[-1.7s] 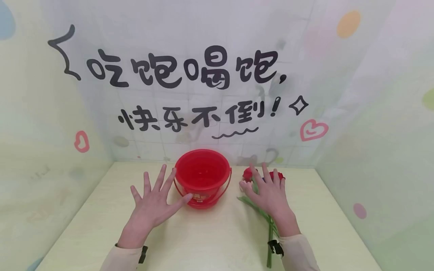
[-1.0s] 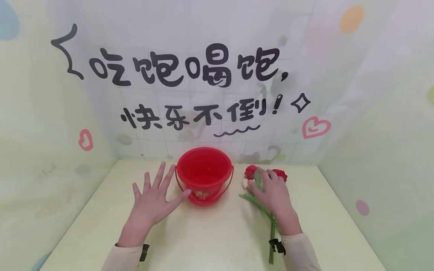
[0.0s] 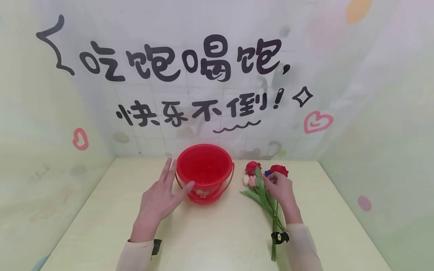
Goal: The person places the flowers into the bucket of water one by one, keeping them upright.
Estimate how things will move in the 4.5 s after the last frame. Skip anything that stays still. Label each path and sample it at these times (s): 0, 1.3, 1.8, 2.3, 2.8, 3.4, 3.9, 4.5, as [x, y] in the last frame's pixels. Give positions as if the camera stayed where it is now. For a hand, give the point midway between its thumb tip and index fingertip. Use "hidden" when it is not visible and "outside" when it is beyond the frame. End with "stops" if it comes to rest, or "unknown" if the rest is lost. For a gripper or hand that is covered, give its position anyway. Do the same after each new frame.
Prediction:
red rose: [279, 172] [278, 173] [279, 174] [281, 174] [280, 172] [281, 166] [283, 154] [288, 142]
left hand: [178, 172] [185, 172] stops
right hand: [259, 179] [273, 186] [273, 186] [274, 186] [275, 186] [274, 179] [277, 168] [283, 156]

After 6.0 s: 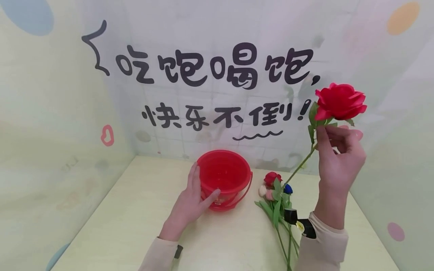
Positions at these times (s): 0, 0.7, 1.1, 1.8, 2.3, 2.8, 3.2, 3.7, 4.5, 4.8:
red rose: [338, 107] [328, 88] [312, 85] [255, 104] [240, 114] [233, 120] [229, 126] [227, 125] [224, 126] [225, 127]
right hand: [316, 128] [302, 110] [286, 106] [243, 120] [232, 129] [225, 135] [222, 141] [221, 141] [219, 144] [219, 146]

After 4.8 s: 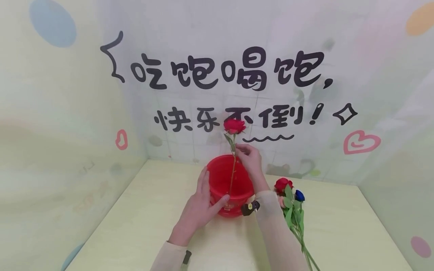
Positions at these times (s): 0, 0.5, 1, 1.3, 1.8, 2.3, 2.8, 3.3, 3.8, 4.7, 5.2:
right hand: [229, 147] [232, 147] [236, 147] [241, 145] [247, 142] [254, 146] [267, 157] [282, 174] [292, 193] [288, 199] [287, 203]

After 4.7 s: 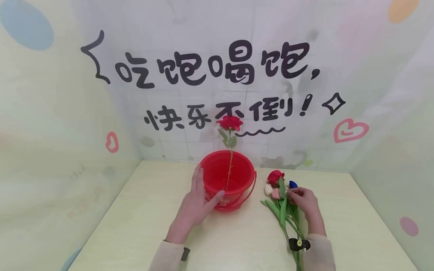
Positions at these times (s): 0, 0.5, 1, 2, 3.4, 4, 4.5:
red rose: [275, 178] [275, 178] [275, 178] [277, 178] [297, 163] [302, 148] [294, 137]
right hand: [282, 192] [281, 195] [282, 198] [284, 206] [294, 193] [294, 180] [284, 169]

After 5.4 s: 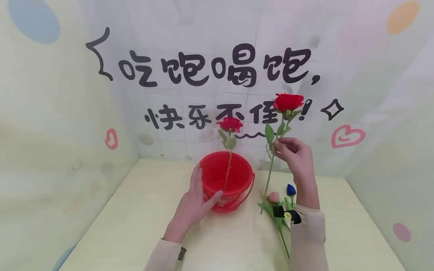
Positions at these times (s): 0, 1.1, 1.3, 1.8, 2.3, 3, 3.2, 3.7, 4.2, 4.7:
red rose: [288, 105] [284, 91] [270, 98] [245, 112] [227, 120] [223, 125] [217, 125] [215, 125] stops
right hand: [270, 141] [253, 126] [245, 130] [230, 142] [221, 149] [218, 154] stops

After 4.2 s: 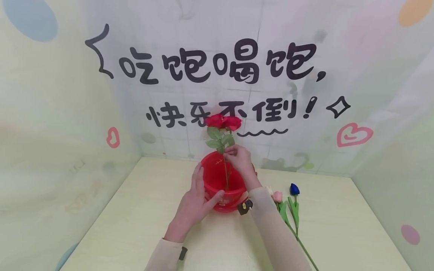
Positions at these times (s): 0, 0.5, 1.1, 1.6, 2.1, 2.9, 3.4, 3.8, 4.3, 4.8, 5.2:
red rose: [215, 123] [215, 123] [211, 124] [201, 128] stops
right hand: [219, 153] [219, 153] [221, 153] [233, 149] [258, 155] [275, 202] [282, 223] [282, 230] [280, 235] stops

